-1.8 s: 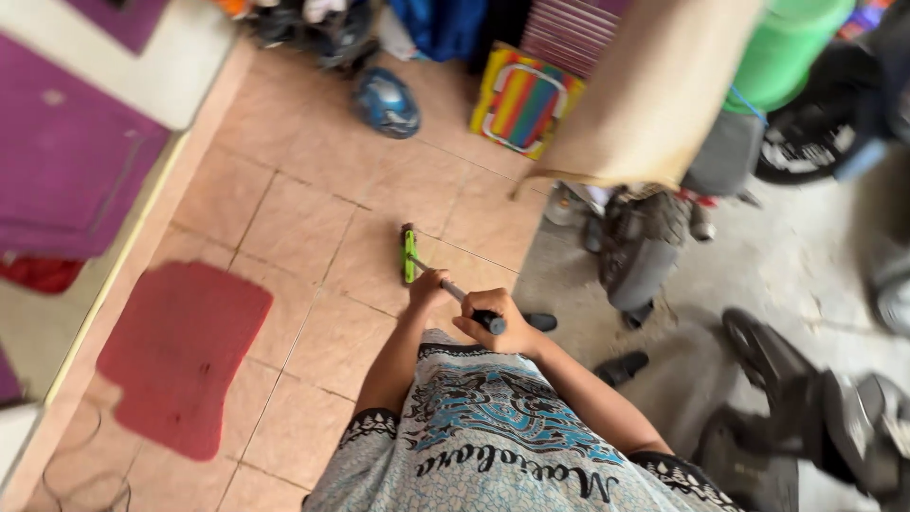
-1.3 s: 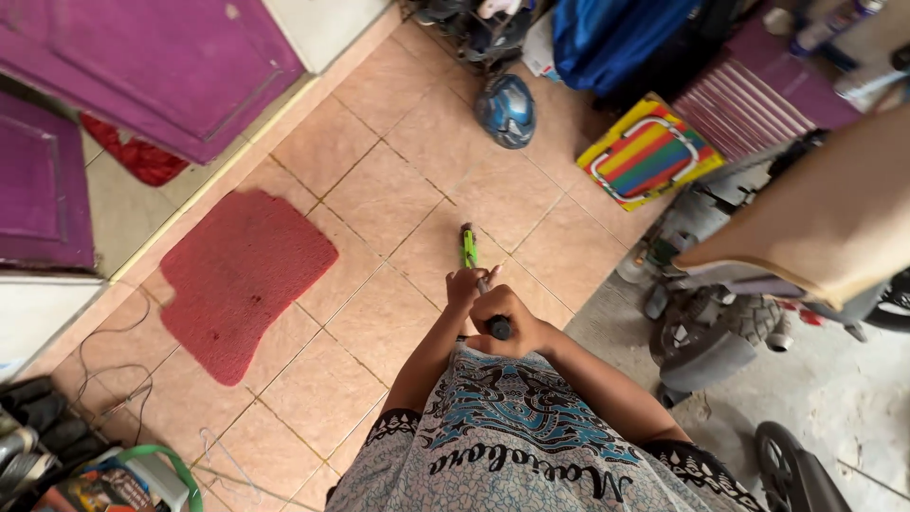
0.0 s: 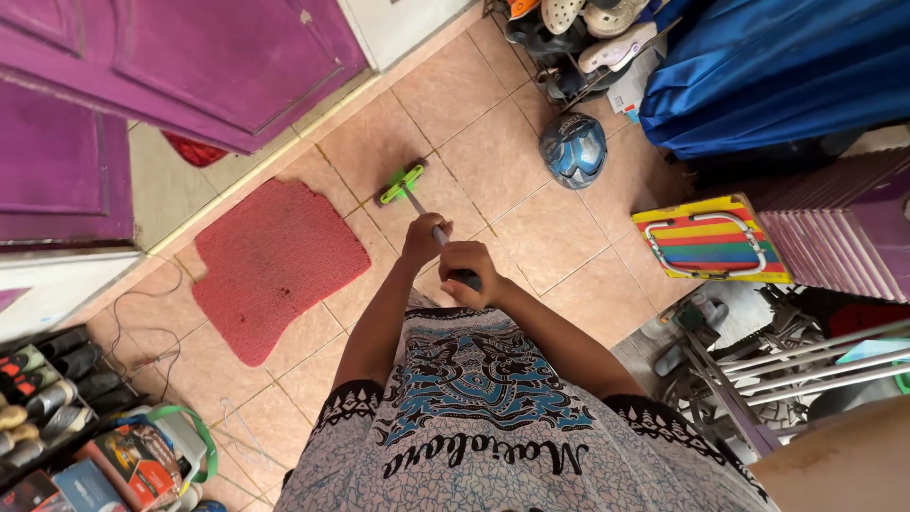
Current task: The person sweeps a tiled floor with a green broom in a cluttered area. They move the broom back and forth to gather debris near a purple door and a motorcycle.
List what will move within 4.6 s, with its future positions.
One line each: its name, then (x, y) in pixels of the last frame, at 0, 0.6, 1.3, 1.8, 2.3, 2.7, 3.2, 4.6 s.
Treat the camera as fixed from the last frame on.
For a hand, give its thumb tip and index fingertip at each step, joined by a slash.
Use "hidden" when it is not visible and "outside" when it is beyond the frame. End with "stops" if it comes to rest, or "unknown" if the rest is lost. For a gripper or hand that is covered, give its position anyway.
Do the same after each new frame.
green broom with grey handle: (402, 183) (396, 90) (412, 22) outside (419, 20) (480, 82) (521, 132) (542, 107)
left hand: (451, 224)/(440, 231) (457, 157)/(448, 160) (427, 124)/(424, 127) (397, 64)/(390, 64) (437, 115)/(436, 118) (470, 156)/(470, 154) (505, 197)/(504, 195) (510, 167)/(498, 162)
right hand: (445, 287)/(451, 281) (457, 119)/(455, 136) (381, 46)/(396, 63) outside/(370, 13) (467, 56)/(459, 73) (486, 93)/(480, 102) (544, 155)/(539, 173) (505, 119)/(517, 151)

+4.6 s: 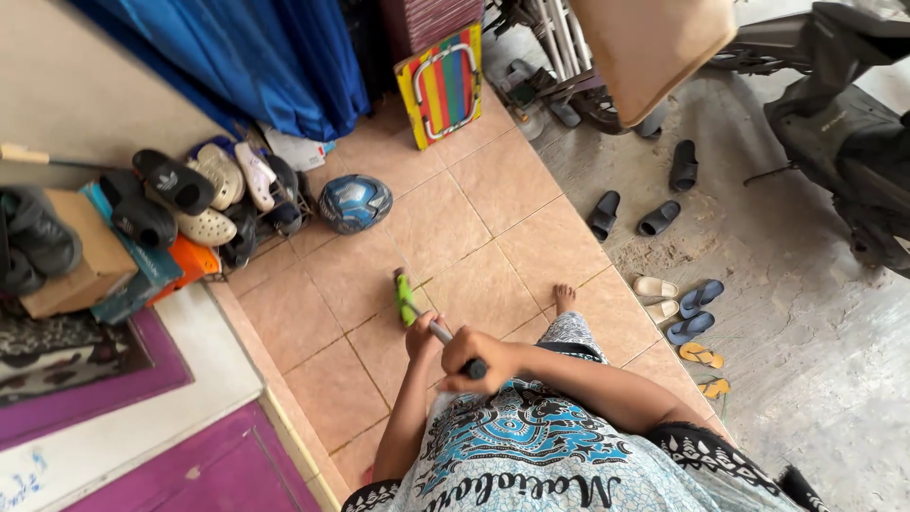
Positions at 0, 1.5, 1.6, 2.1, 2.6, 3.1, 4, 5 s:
green broom with grey handle: (405, 299) (531, 312) (536, 308) (610, 267) (511, 318) (506, 305) (549, 251) (581, 248)
left hand: (445, 315)/(437, 326) (560, 308)/(554, 311) (567, 298)/(557, 309) (610, 281)/(593, 284) (574, 307)/(552, 295) (557, 307)/(546, 306) (582, 242)/(571, 247) (614, 231)/(610, 230)
right hand: (444, 385)/(477, 374) (670, 314)/(690, 304) (669, 315)/(690, 303) (697, 297)/(709, 292) (658, 306)/(669, 313) (666, 317)/(675, 323) (670, 220)/(673, 225) (724, 167)/(742, 176)

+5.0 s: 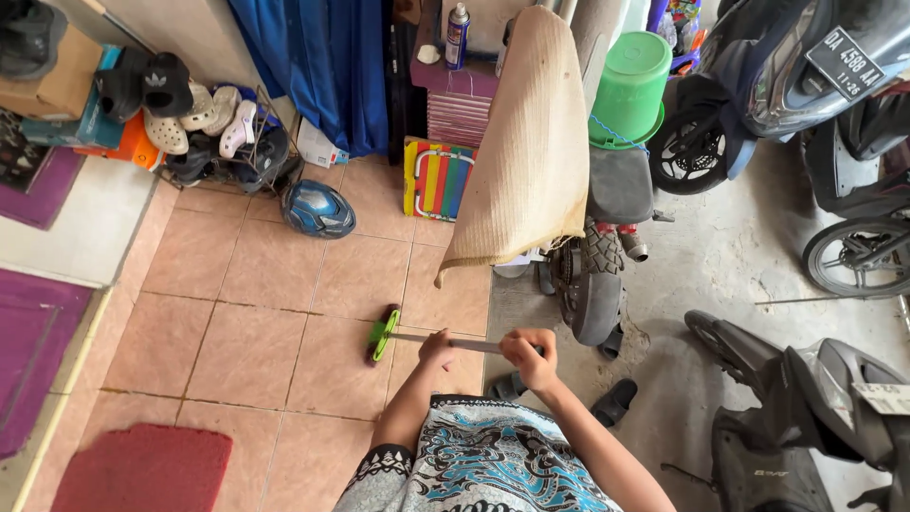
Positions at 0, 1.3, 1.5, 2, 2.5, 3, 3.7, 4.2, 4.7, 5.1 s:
green broom with grey handle: (384, 334) (298, 349) (293, 395) (352, 359) (452, 324) (367, 340) (251, 383) (305, 378) (328, 384) (367, 373)
left hand: (452, 348)/(451, 346) (384, 355)/(379, 343) (375, 387)/(373, 380) (427, 373)/(427, 364) (489, 360)/(480, 346) (419, 351)/(415, 348) (353, 392)/(346, 395) (392, 403)/(377, 407) (388, 395)/(377, 390) (424, 381)/(416, 376)
right hand: (513, 345)/(523, 364) (438, 355)/(438, 371) (423, 356)/(437, 377) (483, 358)/(492, 380) (462, 357)/(472, 371) (386, 379)/(403, 395) (337, 411)/(346, 426) (347, 456)/(370, 470) (360, 432)/(379, 447) (432, 397)/(444, 417)

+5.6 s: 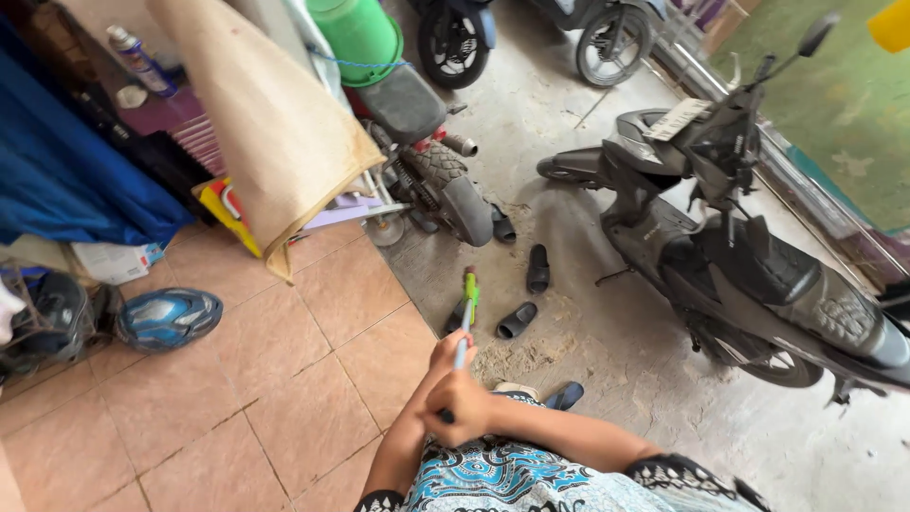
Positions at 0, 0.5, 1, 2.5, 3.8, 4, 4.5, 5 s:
green broom with grey handle: (471, 294) (338, 426) (267, 478) (338, 405) (286, 446) (313, 426) (341, 405) (357, 382)
left hand: (476, 347)/(468, 344) (423, 403)/(421, 406) (367, 443)/(355, 441) (404, 385)/(398, 387) (368, 400)/(373, 394) (384, 395)/(389, 383) (408, 376)/(408, 372) (421, 365)/(422, 359)
right hand: (426, 418)/(446, 422) (443, 405)/(451, 411) (350, 452)/(379, 450) (369, 411)/(398, 416) (377, 366)/(403, 369) (389, 377)/(409, 381) (408, 362)/(424, 370) (424, 358)/(435, 358)

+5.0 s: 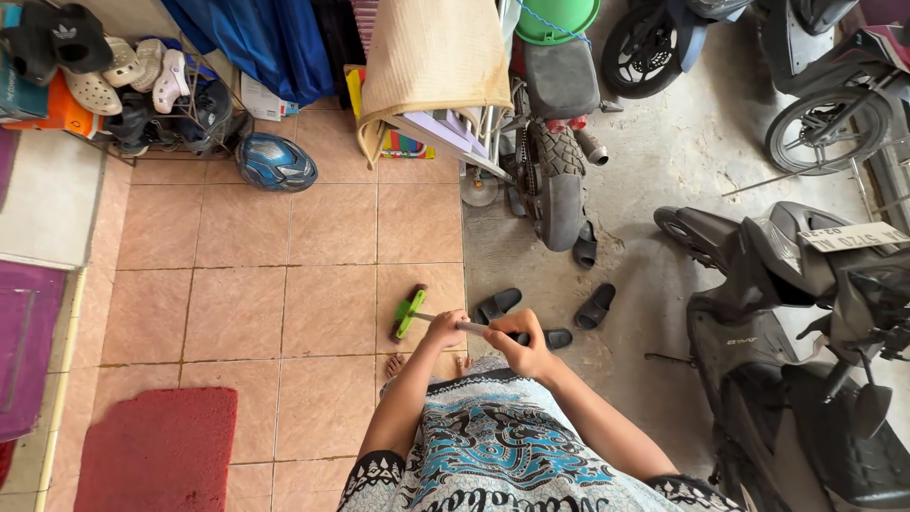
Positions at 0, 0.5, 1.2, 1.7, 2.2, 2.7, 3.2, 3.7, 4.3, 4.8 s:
green broom with grey handle: (409, 313) (473, 302) (425, 310) (278, 313) (396, 329) (403, 317) (426, 283) (462, 277) (408, 304) (215, 355)
left hand: (465, 327)/(468, 322) (503, 321)/(499, 324) (463, 331)/(459, 332) (369, 327)/(364, 325) (450, 349)/(449, 338) (447, 340)/(443, 330) (472, 317)/(473, 313) (485, 315)/(475, 318) (440, 326)/(440, 328) (329, 327)/(315, 332)
right hand: (487, 334)/(495, 338) (483, 361)/(502, 373) (418, 374)/(448, 383) (377, 362)/(398, 370) (402, 339)/(419, 352) (432, 339)/(453, 355) (511, 328)/(522, 341) (458, 366)/(485, 367) (338, 397)/(358, 395) (274, 381)/(301, 378)

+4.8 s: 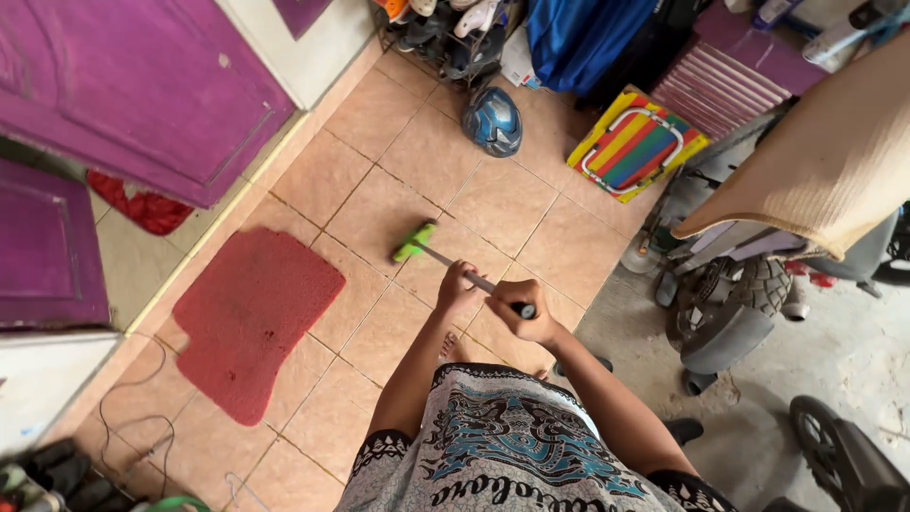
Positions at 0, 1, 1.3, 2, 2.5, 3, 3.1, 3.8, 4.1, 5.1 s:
green broom with grey handle: (415, 242) (494, 262) (534, 274) (558, 296) (502, 255) (619, 298) (644, 328) (496, 263) (570, 298) (540, 265)
left hand: (486, 276)/(473, 272) (522, 310)/(516, 306) (557, 315)/(539, 313) (572, 328)/(567, 326) (562, 294)/(547, 296) (611, 343)/(605, 343) (618, 349)/(611, 350) (543, 313)/(540, 311) (596, 344)/(591, 346) (569, 310)/(569, 312)
right hand: (486, 300)/(509, 313) (589, 336)/(603, 357) (620, 337)/(634, 356) (664, 320)/(658, 334) (620, 304)/(614, 321) (622, 316)/(620, 329) (595, 320)/(602, 336) (633, 325)/(632, 350) (664, 347)/(665, 365) (646, 315)/(648, 339)

